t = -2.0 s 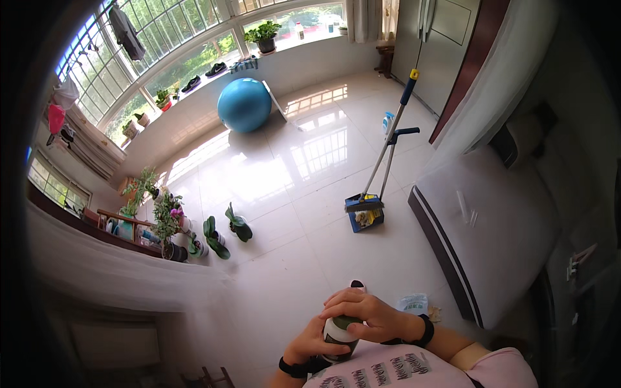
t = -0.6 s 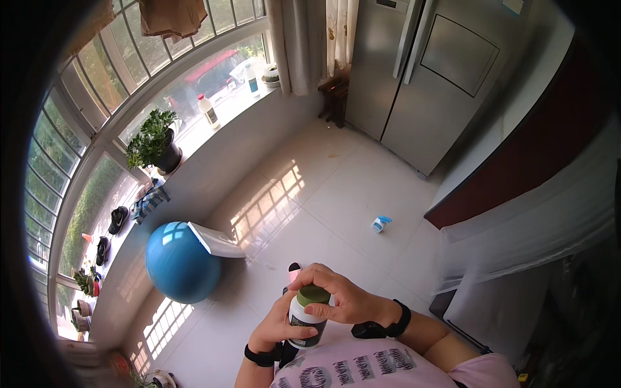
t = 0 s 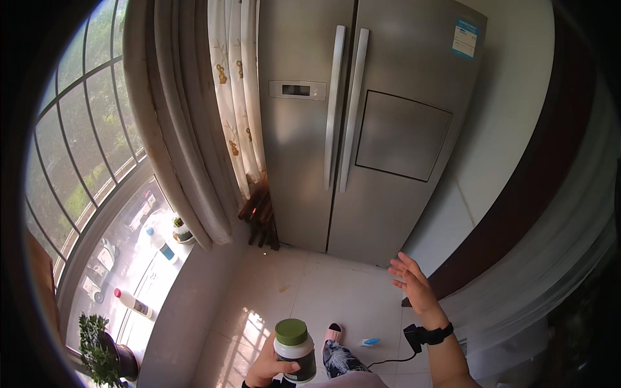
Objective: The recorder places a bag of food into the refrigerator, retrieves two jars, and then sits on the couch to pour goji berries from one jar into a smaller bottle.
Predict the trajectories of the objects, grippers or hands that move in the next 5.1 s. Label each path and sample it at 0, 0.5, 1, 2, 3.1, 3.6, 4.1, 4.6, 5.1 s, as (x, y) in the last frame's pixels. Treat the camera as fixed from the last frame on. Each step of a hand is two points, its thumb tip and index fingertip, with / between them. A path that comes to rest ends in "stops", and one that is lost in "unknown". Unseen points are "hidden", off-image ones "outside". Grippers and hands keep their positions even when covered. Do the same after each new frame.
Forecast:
white bottle with green label: (296, 360) (269, 285) (254, 226) hidden hidden hidden hidden hidden hidden
green bottle cap: (291, 332) (246, 256) (253, 217) (272, 201) hidden hidden hidden hidden hidden
steel refrigerator door with hatch: (403, 136) (407, 135) (414, 139) (478, 210) (515, 214) stops
tall clear jar with dark contents: hidden hidden hidden (384, 37) (396, 40) (404, 40) (413, 42) stops
left hand: (295, 370)/(294, 330) (268, 269)/(270, 258) (259, 233)/(268, 228) (263, 215)/(274, 211) (276, 162)/(276, 163) (289, 161)/(287, 163) (292, 162)/(290, 164) (292, 163)/(289, 165) (290, 165)/(286, 167)
right hand: (406, 263)/(398, 251) (343, 147)/(352, 148) (358, 171)/(362, 173) (444, 282)/(451, 288) (394, 50)/(419, 46) (397, 52)/(422, 47) (405, 54)/(428, 45) (381, 47)/(391, 30) (376, 47)/(390, 33)

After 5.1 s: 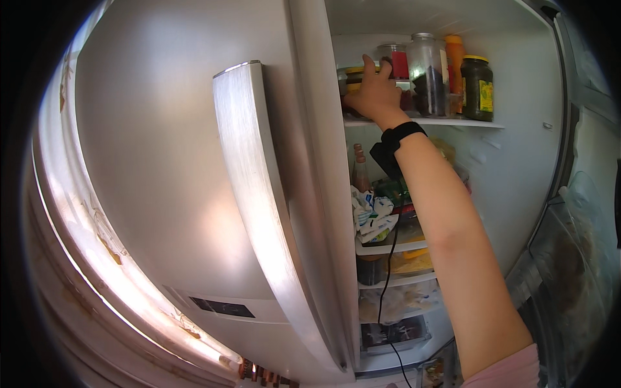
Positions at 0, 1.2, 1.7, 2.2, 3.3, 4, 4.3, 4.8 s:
steel refrigerator door with hatch: (572, 272) (572, 272) (572, 272) (572, 272) (572, 272) (572, 272) (572, 272) (524, 354)
goji berry jar with red label: hidden hidden (356, 90) (357, 73) (413, 53) outside hidden hidden
clear plastic jar lid: hidden hidden hidden hidden (449, 44) outside hidden hidden
honey jar with yellow lid: (361, 91) (408, 93) stops
right hand: (353, 96)/(372, 58) (345, 73)/(348, 62) (346, 73)/(357, 55) (336, 49)/(349, 43) (452, 37)/(438, 37) outside unknown

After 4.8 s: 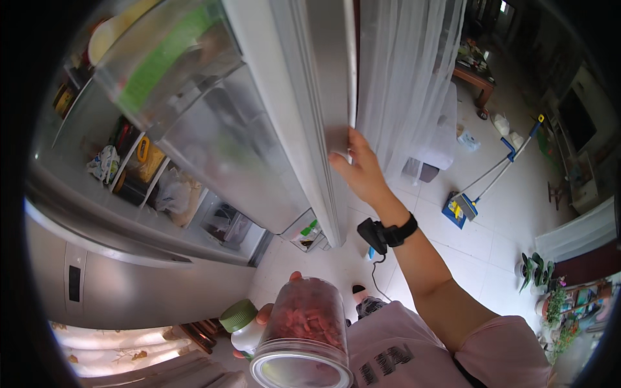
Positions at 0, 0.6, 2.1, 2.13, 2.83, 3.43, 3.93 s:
white bottle with green label: (249, 339) (251, 307) (556, 182) (556, 178) (534, 115) (512, 75) (493, 59)
green bottle cap: (238, 315) (252, 290) (556, 172) (556, 168) (528, 104) (508, 70) (487, 54)
steel refrigerator door with hatch: (257, 126) (224, 173) (383, 119) (383, 119) (383, 119) hidden hidden
goji berry jar with red label: (305, 335) (294, 317) (576, 227) (577, 226) (560, 133) (539, 94) (498, 49)
clear plastic jar lid: (301, 370) (277, 336) (582, 230) (583, 228) (563, 134) (542, 93) (499, 48)
left hand: (246, 344)/(265, 297) (248, 308)/(290, 285) (560, 182)/(557, 176) (559, 179)/(557, 173) (538, 115)/(527, 108) (517, 78)/(507, 70) (495, 58)/(484, 56)
right hand: (319, 159)/(336, 126) (332, 260)/(328, 218) (580, 228)/(586, 229) (580, 226)/(586, 228) (561, 139)/(563, 127) (540, 95)/(541, 88) (500, 53)/(496, 43)

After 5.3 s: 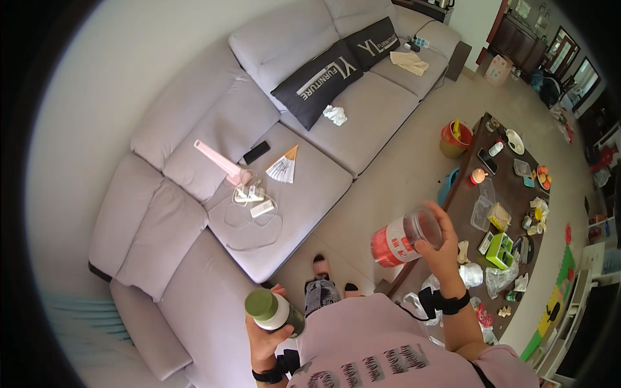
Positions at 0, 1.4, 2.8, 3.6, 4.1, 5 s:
white bottle with green label: (279, 316) (478, 78) (399, 116) (365, 98) (376, 105) (377, 110)
green bottle cap: (260, 304) (481, 80) (395, 121) (359, 99) (372, 115) (375, 121)
goji berry jar with red label: (404, 240) (495, 139) (336, 122) (339, 93) (336, 115) (334, 116)
clear plastic jar lid: (427, 229) (502, 148) (326, 118) (332, 101) (325, 112) (327, 115)
white cloth: (335, 114) (335, 114) (335, 114) (350, 113) (355, 119) (351, 114)
left hand: (295, 327)/(272, 293) (472, 82)/(480, 89) (394, 108)/(393, 125) (363, 95)/(357, 106) (374, 103)/(368, 120) (372, 113)/(371, 123)
right hand: (416, 242)/(432, 204) (494, 136)/(510, 157) (330, 116)/(322, 127) (320, 90)/(340, 109) (326, 104)/(322, 122) (335, 115)/(319, 120)

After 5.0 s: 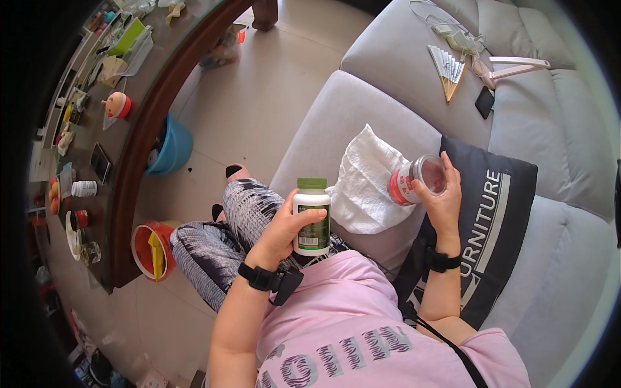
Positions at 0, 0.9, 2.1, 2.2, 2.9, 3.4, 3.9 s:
white bottle with green label: (311, 223) (359, 188) (354, 187) stops
green bottle cap: (311, 184) (364, 188) (369, 190) stops
goji berry jar with red label: (414, 181) (402, 183) (389, 243) (392, 244) (397, 253) (378, 216) (350, 157)
clear plastic jar lid: (431, 176) (413, 182) (398, 242) (401, 243) (412, 253) (435, 192) (401, 196)
left hand: (325, 208)/(320, 190) (369, 214)/(351, 159) (394, 272)/(375, 179) (397, 273)/(381, 181) (399, 286)/(391, 194) (393, 261)/(349, 136) (371, 195)/(312, 98)
right hand: (412, 182)/(442, 153) (408, 196)/(432, 157) (404, 271)/(404, 200) (405, 274)/(407, 205) (410, 286)/(407, 211) (439, 203)/(442, 164) (390, 215)/(411, 179)

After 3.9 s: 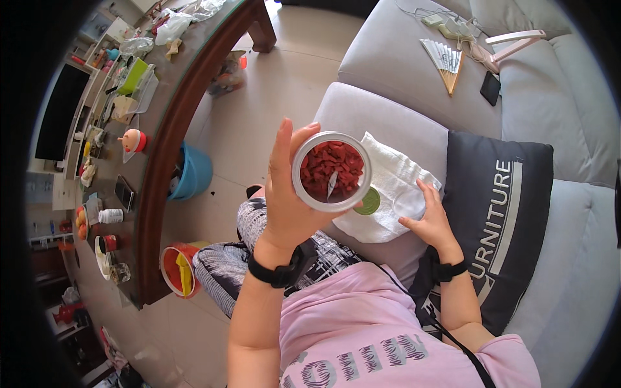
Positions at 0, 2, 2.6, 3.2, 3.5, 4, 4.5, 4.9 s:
white bottle with green label: (360, 200) (356, 260) (356, 281) (355, 259) (393, 226) (406, 220) (405, 208) (402, 198)
green bottle cap: (368, 201) (332, 255) (335, 278) (289, 250) (314, 237) (322, 230) stops
goji berry jar with red label: (331, 173) (364, 185) stops
clear plastic jar lid: (411, 203) (398, 210) (398, 210) hidden hidden hidden hidden hidden
left hand: (362, 207)/(278, 125) (363, 265)/(349, 230) (351, 318)/(348, 235) (314, 263)/(298, 220) (336, 239)/(324, 218) (340, 229)/(326, 217) (342, 231)/(327, 217) unknown
right hand: (402, 223)/(421, 183) (344, 280)/(336, 232) (359, 307)/(331, 256) (360, 292)/(349, 232) (393, 250)/(407, 182) (415, 220)/(411, 183) (422, 200)/(421, 180) (414, 205)/(427, 172)

